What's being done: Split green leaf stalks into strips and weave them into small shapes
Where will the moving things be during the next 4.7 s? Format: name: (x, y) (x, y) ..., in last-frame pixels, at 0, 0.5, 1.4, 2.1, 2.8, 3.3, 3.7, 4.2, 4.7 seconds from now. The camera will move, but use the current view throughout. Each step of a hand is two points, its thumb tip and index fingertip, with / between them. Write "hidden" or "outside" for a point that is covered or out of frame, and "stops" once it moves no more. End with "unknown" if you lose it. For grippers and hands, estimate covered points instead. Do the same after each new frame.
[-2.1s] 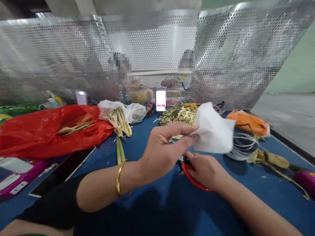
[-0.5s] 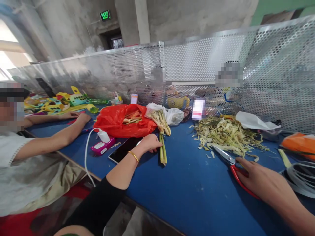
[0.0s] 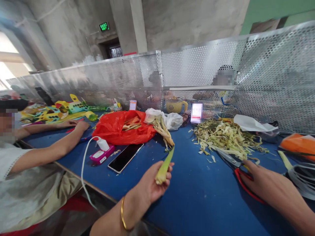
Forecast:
red and yellow scissors: (240, 168) (239, 166) (236, 161) stops
broad green husk leaf: (165, 166) (204, 161) (198, 154) (201, 160) (202, 161) (203, 160) (194, 153) (193, 151) (195, 154)
olive green husk leaf: hidden hidden hidden hidden hidden hidden (202, 161) (224, 142) (257, 156)
left hand: (167, 163)/(173, 163) (203, 157)/(205, 152) (198, 152)/(202, 150) (202, 159)/(204, 158) (201, 159)/(203, 158) (205, 160)/(203, 157) (195, 154)/(195, 155) (194, 153)/(194, 154) (197, 153)/(195, 154)

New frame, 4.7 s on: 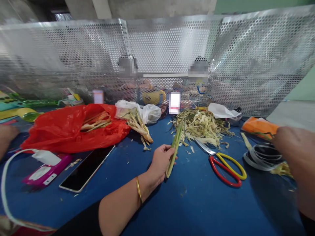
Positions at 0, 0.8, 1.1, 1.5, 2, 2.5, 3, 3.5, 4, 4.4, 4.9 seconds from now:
broad green husk leaf: (175, 149) (184, 157) (184, 155) (184, 153) (184, 155) (186, 152) (185, 155) (180, 160) (186, 155) (196, 146) (189, 156)
olive green husk leaf: (235, 147) (300, 173) stops
pale green husk leaf: hidden hidden hidden hidden hidden hidden hidden hidden (165, 147) (151, 152) (154, 153)
left hand: (176, 148)/(175, 150) (184, 153)/(185, 158) (184, 152)/(187, 156) (185, 153)/(188, 159) (181, 150)/(183, 153) (185, 152)/(184, 152) (190, 156)/(183, 156) (179, 146)/(178, 151) (161, 135)/(158, 141) (154, 135)/(152, 138) (188, 155)/(186, 158)
right hand: (278, 133)/(279, 143) (188, 148)/(188, 152) (189, 149)/(188, 151) (189, 150)/(187, 152) (187, 152)/(188, 157) (185, 156)/(184, 161) (184, 159)/(186, 166) (185, 159)/(187, 164) (196, 150)/(198, 156) (205, 141)/(204, 145) (196, 146)/(195, 153)

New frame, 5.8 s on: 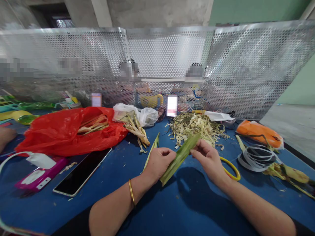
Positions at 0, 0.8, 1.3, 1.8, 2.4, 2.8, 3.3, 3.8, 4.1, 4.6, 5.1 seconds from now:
broad green husk leaf: (180, 158) (179, 183) (176, 182) (167, 190) (171, 182) (167, 178) (198, 204) stops
narrow green husk leaf: hidden hidden hidden hidden (205, 156) (203, 174) (185, 182) (190, 194) (191, 195) (192, 203) (190, 202)
left hand: (176, 153)/(178, 160) (180, 160)/(182, 169) (179, 156)/(179, 166) (181, 152)/(184, 163) (168, 143)/(168, 151) (165, 141)/(166, 148) (177, 154)/(174, 147) (190, 162)/(193, 158) (186, 162)/(182, 159) (188, 162)/(187, 167) (188, 162)/(187, 169)
right hand: (191, 149)/(192, 151) (191, 150)/(195, 154) (195, 152)/(194, 154) (189, 158)/(190, 161) (215, 139)/(217, 139) (199, 146)/(199, 146) (189, 184)/(180, 186) (185, 169)/(185, 163) (183, 171)/(187, 165) (186, 163)/(189, 162) (186, 162)/(190, 164)

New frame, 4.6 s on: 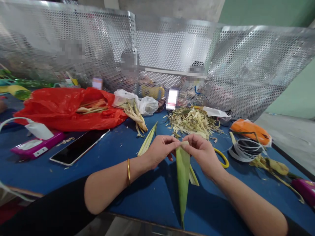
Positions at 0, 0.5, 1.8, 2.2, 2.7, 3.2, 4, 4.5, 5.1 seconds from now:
red and yellow scissors: (220, 155) (220, 155) (220, 155) (220, 155) (220, 155) (220, 155) (220, 155) (206, 151) (210, 138)
narrow green husk leaf: (183, 177) (181, 176) (181, 175) (177, 170) (176, 164) (194, 197) (173, 172) (167, 165) (167, 157)
thin green husk strip: hidden hidden hidden hidden hidden (159, 141) (177, 141) (160, 148) (157, 146)
left hand: (183, 143)/(182, 148) (183, 143)/(181, 149) (182, 142)/(179, 149) (179, 138)/(179, 145) (178, 137)/(178, 142) (159, 123)/(161, 126) (190, 147)/(184, 154) (179, 138)/(175, 142) (175, 131)/(171, 136)
right hand: (181, 143)/(184, 144) (182, 142)/(185, 146) (180, 143)/(185, 150) (185, 146)/(182, 147) (188, 161)/(183, 162) (200, 181)/(192, 191) (185, 141)/(186, 150) (202, 145)/(202, 144) (203, 143)/(201, 140)

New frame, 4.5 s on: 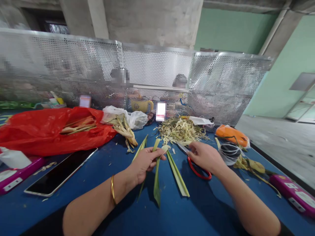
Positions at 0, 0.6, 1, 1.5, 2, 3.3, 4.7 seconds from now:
red and yellow scissors: (193, 159) (195, 146) (185, 158) (182, 160) (182, 160) (194, 158) (194, 158)
broad green husk leaf: (177, 174) (177, 174) (177, 174) (177, 174) (177, 174) (177, 174) (168, 168)
narrow green husk leaf: (157, 178) (157, 170) (156, 168) (157, 168) (157, 169) (167, 186) (145, 171)
thin green husk strip: (149, 162) (147, 160) (145, 160) (145, 160) (146, 160) (162, 167) (143, 162)
left hand: (166, 150)/(164, 154) (162, 143)/(160, 148) (160, 141)/(158, 146) (160, 142)/(158, 147) (161, 142)/(157, 148) (176, 154)/(180, 168) (162, 147)/(164, 148)
right hand: (190, 153)/(190, 153) (190, 152)/(188, 149) (180, 166)/(177, 154) (179, 167)/(176, 162) (179, 165)/(177, 161) (178, 153)/(181, 158) (176, 167)/(173, 170)

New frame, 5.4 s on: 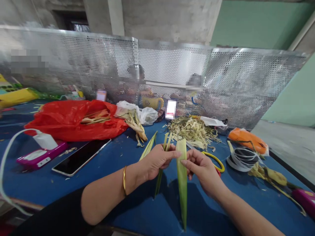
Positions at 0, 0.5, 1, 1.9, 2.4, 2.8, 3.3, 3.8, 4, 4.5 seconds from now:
broad green husk leaf: (182, 178) (185, 183) (181, 186) (184, 194) (184, 196) (182, 196) (182, 193) (177, 184) (174, 183) (166, 146)
narrow green husk leaf: (160, 170) (168, 154) (166, 154) (168, 154) (169, 155) (167, 156) (164, 170) (169, 162) (167, 161) (155, 153)
thin green husk strip: (161, 161) (168, 145) (167, 144) (169, 146) (170, 148) (169, 146) (170, 150) (172, 152) (170, 149) (154, 145)
long green husk strip: hidden hidden hidden hidden hidden hidden hidden (186, 172) (182, 172) (205, 160)
left hand: (185, 153)/(177, 154) (185, 158)/(177, 158) (182, 156)/(177, 151) (183, 158)/(179, 162) (183, 160)/(181, 163) (182, 158)/(179, 161) (185, 158)/(176, 163) (188, 160)/(181, 165) (187, 159)/(179, 165) (170, 142)/(163, 144)
right hand: (180, 160)/(185, 162) (177, 163)/(181, 165) (181, 163)/(184, 169) (181, 159)/(183, 160) (182, 159)/(186, 163) (182, 158)/(184, 161) (186, 154)/(188, 158) (193, 150)/(195, 149) (188, 153)/(186, 152) (229, 147)/(224, 153)

